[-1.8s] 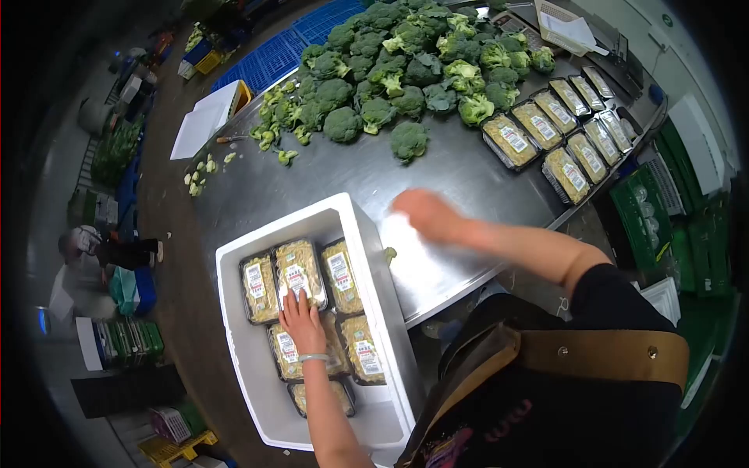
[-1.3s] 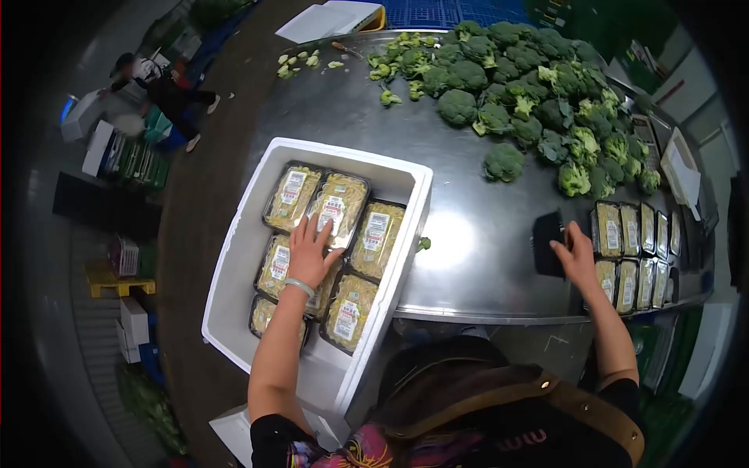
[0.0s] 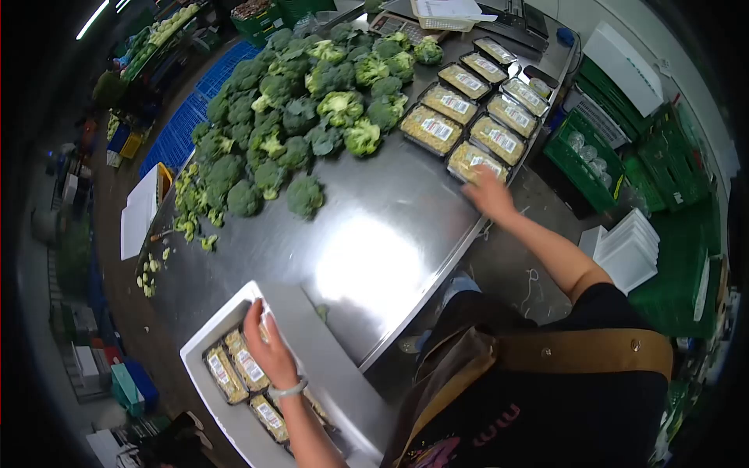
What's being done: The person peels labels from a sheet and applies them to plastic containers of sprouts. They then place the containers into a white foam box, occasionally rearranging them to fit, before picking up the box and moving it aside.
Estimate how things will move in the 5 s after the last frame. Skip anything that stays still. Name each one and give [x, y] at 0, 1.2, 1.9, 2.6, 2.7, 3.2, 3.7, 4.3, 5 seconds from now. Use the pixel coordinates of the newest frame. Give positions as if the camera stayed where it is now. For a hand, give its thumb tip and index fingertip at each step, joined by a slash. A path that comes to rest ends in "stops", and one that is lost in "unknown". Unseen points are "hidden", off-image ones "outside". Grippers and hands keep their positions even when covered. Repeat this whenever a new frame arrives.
black tray of sprouts: [476, 165] [250, 436] [264, 423] [259, 427] stops
black tray of sprouts: [497, 139] [329, 265] [284, 427] [285, 416] stops
black tray of sprouts: [432, 129] [432, 129] [432, 129] [429, 128] [429, 131] [300, 322] [311, 419] [308, 411] [308, 411]
black tray of sprouts: [449, 103] [449, 103] [449, 103] [449, 103] [449, 103] [449, 103] [449, 103] [449, 103] [384, 149]
left hand: [277, 315]/[265, 300] [276, 467]/outside [288, 443]/[296, 440] [283, 439]/[295, 428] [288, 442]/[293, 436] [317, 425]/[285, 418] [310, 443]/[288, 432] [295, 445]/[277, 436] [336, 438]/[329, 434]
right hand: [471, 188]/[476, 174] [357, 228]/[345, 221] [286, 411]/[274, 409] [442, 143]/[450, 147] [442, 142]/[445, 145] [315, 280]/[293, 263] [293, 389]/[285, 384] [405, 176]/[409, 172] [432, 164]/[416, 156]

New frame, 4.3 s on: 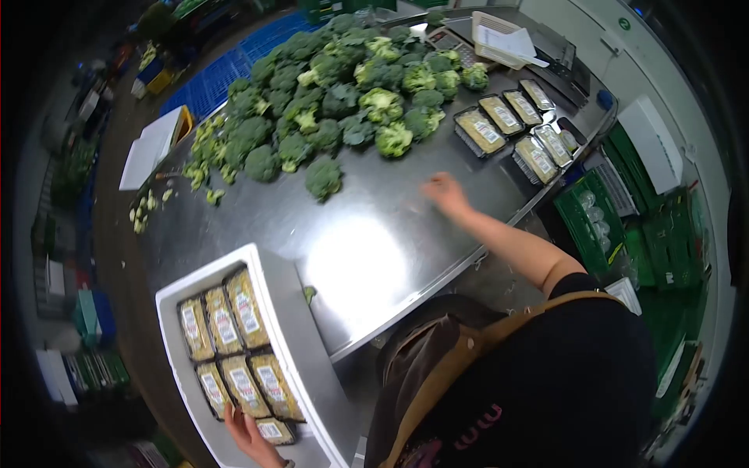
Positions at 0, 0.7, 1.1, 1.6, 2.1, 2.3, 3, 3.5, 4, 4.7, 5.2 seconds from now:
black tray of sprouts: [480, 131] [414, 157] [245, 449] [251, 441] hidden hidden hidden [257, 437] [257, 437] [257, 437] hidden
black tray of sprouts: [501, 115] [501, 115] [501, 115] [501, 115] [501, 115] [501, 115] [494, 128] [419, 291] [196, 431] [275, 410] [246, 426]
black tray of sprouts: [522, 108] [522, 108] [522, 108] [522, 108] [522, 108] [522, 108] [515, 103] [410, 191] [182, 382] [237, 376] [240, 381]
black tray of sprouts: [535, 159] [535, 159] [535, 159] [535, 159] [535, 159] [535, 159] [535, 158] [531, 187] [333, 289] [192, 332] [199, 341]
black tray of sprouts: [554, 145] [554, 145] [554, 145] [554, 145] [554, 145] [554, 145] [555, 138] [504, 154] [253, 288] [182, 367] [177, 363]
left hand: [253, 417]/[236, 404] [297, 419]/[291, 413] outside [257, 444]/[239, 438] [377, 269]/[371, 249] [457, 144]/[447, 130] [506, 92]/[497, 91] [391, 195]/[376, 215] [187, 399]/[187, 403] [271, 401]/[270, 404] [242, 420]/[227, 416]
right hand: [426, 189]/[429, 185] [455, 184]/[441, 173] [265, 444]/[265, 441] [284, 435]/[278, 434] [539, 187]/[544, 186] [562, 170]/[560, 178] [558, 166]/[556, 173] [523, 156]/[529, 155] [287, 248]/[291, 227] [227, 357]/[222, 356] [242, 359]/[228, 358]

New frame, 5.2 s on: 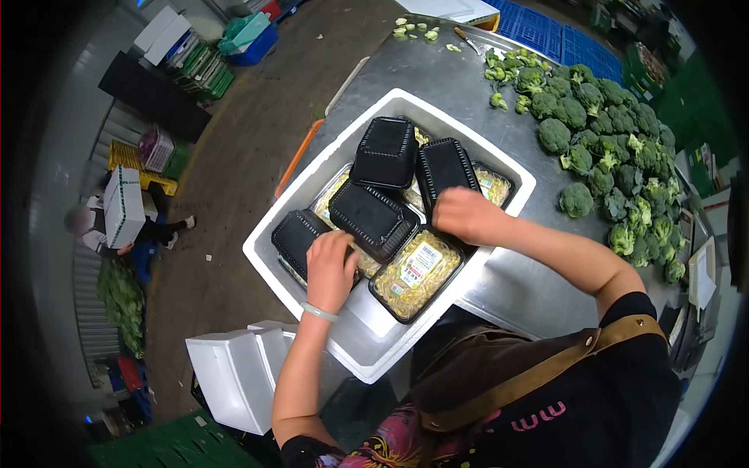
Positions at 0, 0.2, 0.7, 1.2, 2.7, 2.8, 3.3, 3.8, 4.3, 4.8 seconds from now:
white foam box: [389, 232] [389, 232] [389, 232] [389, 232] [389, 232] [389, 232] [389, 232] [389, 232] [389, 232] [434, 261]
black tray of sprouts: [448, 175] [443, 171] [483, 182] [484, 191] hidden hidden [548, 238] stops
black tray of sprouts: [384, 153] [389, 153] [411, 148] [410, 146] hidden hidden [510, 183] stops
black tray of sprouts: [674, 326] [674, 326] [674, 326] [674, 326] [674, 326] [672, 324] [651, 323] [561, 312] [467, 311] [448, 314]
left hand: [360, 255]/[352, 236] [395, 189]/[365, 153] [426, 177]/[410, 145] [419, 178]/[427, 135] [486, 295]/[470, 259] [444, 291]/[439, 267] [477, 312]/[478, 305] [485, 356]/[467, 335] [466, 354]/[450, 327] [374, 370]/[341, 363]
right hand: [447, 228]/[442, 213] [434, 203]/[444, 162] [497, 190]/[494, 157] [499, 217]/[493, 177] [653, 339]/[661, 339] [658, 332]/[667, 334] [661, 330]/[664, 329] [617, 289]/[610, 282] [519, 289]/[515, 269] [559, 216]/[552, 182]

